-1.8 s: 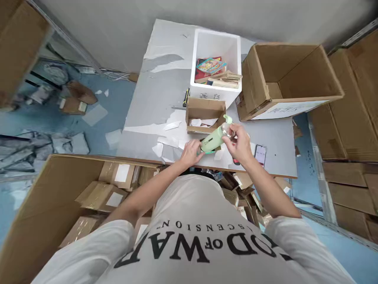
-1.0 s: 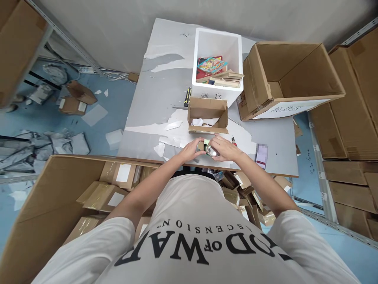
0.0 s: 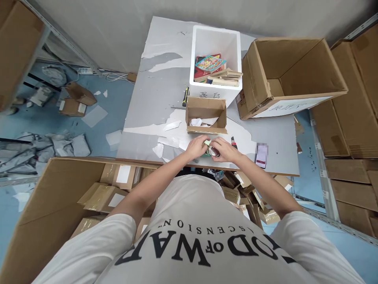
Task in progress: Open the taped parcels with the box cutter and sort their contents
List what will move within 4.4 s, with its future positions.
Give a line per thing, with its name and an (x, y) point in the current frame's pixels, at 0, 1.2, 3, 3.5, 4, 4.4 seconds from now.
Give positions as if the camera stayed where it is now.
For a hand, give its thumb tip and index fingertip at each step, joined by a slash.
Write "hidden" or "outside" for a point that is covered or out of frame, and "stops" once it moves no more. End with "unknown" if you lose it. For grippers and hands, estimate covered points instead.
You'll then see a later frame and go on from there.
green product carton: (209, 148) (207, 149) (290, 88) (274, 83) hidden hidden
left hand: (205, 146)/(211, 140) (205, 146)/(202, 140) (196, 158)/(191, 142) (188, 160)/(183, 150) (189, 159)/(186, 152) (189, 159)/(187, 154)
right hand: (213, 156)/(208, 149) (209, 156)/(206, 147) (278, 113)/(293, 95) (269, 88)/(282, 83) unknown

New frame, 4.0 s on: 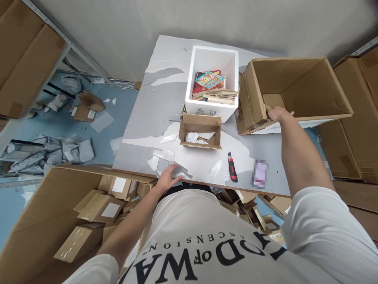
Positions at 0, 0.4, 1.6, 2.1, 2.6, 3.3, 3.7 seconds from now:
opened small cardboard box: (200, 131) (200, 131) (200, 131) (200, 131) (200, 135) (197, 151) (198, 150)
white paper scrap: (153, 163) (153, 163) (156, 157) (172, 142) (181, 160) (177, 173) (179, 173)
left hand: (182, 176)/(179, 168) (182, 176)/(180, 170) (166, 155)/(155, 151) (171, 148)/(173, 136) (182, 155)/(185, 148) (180, 166)/(182, 156) (181, 165)/(181, 156)

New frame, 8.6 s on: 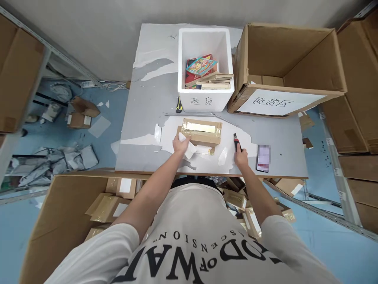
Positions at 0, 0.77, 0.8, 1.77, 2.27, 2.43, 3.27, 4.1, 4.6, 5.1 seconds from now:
opened small cardboard box: hidden (200, 134) (201, 134) (199, 135) (203, 140) (213, 148) (260, 228) hidden hidden hidden
crumpled white packing paper: hidden hidden hidden hidden hidden hidden (195, 138) (195, 138) (195, 138) (205, 154)
white paper scrap: hidden (185, 152) (185, 152) (182, 156) (181, 159) (185, 166) (235, 211) hidden hidden hidden
white paper strip: (158, 133) (158, 133) (158, 133) (158, 133) (158, 133) (158, 133) (158, 133) (165, 147) (169, 136) hidden
small white paper scrap: (223, 157) (223, 155) (223, 153) (222, 136) (230, 144) (244, 156) hidden hidden hidden hidden
right hand: (237, 153)/(239, 144) (225, 155)/(224, 154) (226, 154)/(225, 154) (218, 140)/(218, 141) (223, 148)/(222, 148) (234, 160)/(234, 159) unknown

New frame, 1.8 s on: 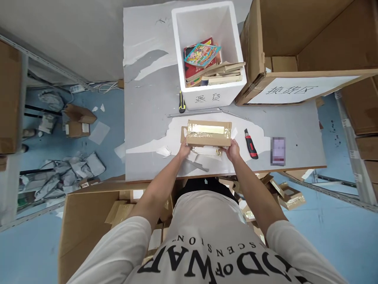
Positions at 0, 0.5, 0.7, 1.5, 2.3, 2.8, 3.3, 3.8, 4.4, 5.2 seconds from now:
opened small cardboard box: (209, 135) (215, 142) (228, 150) (280, 222) hidden hidden hidden hidden hidden hidden
crumpled white packing paper: hidden hidden hidden (203, 138) (203, 138) (203, 138) (217, 155) (274, 218) (258, 221) hidden
white paper scrap: (194, 161) (193, 164) (200, 173) (253, 208) hidden hidden hidden hidden hidden hidden
white paper strip: (164, 151) (164, 151) (164, 151) (164, 151) (176, 156) (181, 146) hidden hidden hidden hidden
small white paper scrap: (234, 134) (246, 144) (264, 156) hidden hidden hidden hidden hidden hidden hidden
right hand: (229, 139)/(230, 139) (238, 149)/(237, 148) (253, 162)/(252, 160) unknown

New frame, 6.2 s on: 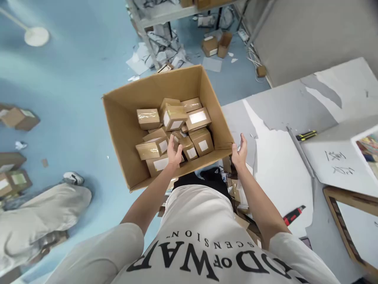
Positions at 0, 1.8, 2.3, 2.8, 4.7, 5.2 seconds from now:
taped parcel with white label: (159, 164) (164, 163) (169, 161) (169, 150) (291, 188) (283, 186)
left hand: (181, 144)/(173, 135) (146, 164)/(151, 162) (151, 162)/(154, 162) (150, 155)/(154, 153) (284, 168)/(283, 166) (276, 165)/(275, 163)
right hand: (234, 144)/(242, 134) (178, 149)/(172, 156) (184, 146)/(178, 153) (187, 139)/(182, 142) (301, 209)/(295, 199) unknown

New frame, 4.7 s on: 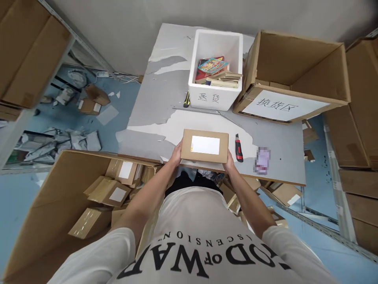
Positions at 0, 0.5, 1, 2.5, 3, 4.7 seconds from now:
left hand: (185, 143)/(187, 140) (188, 141)/(189, 139) (189, 158)/(189, 149) (188, 155)/(187, 146) (185, 147)/(186, 145) (187, 143)/(187, 145)

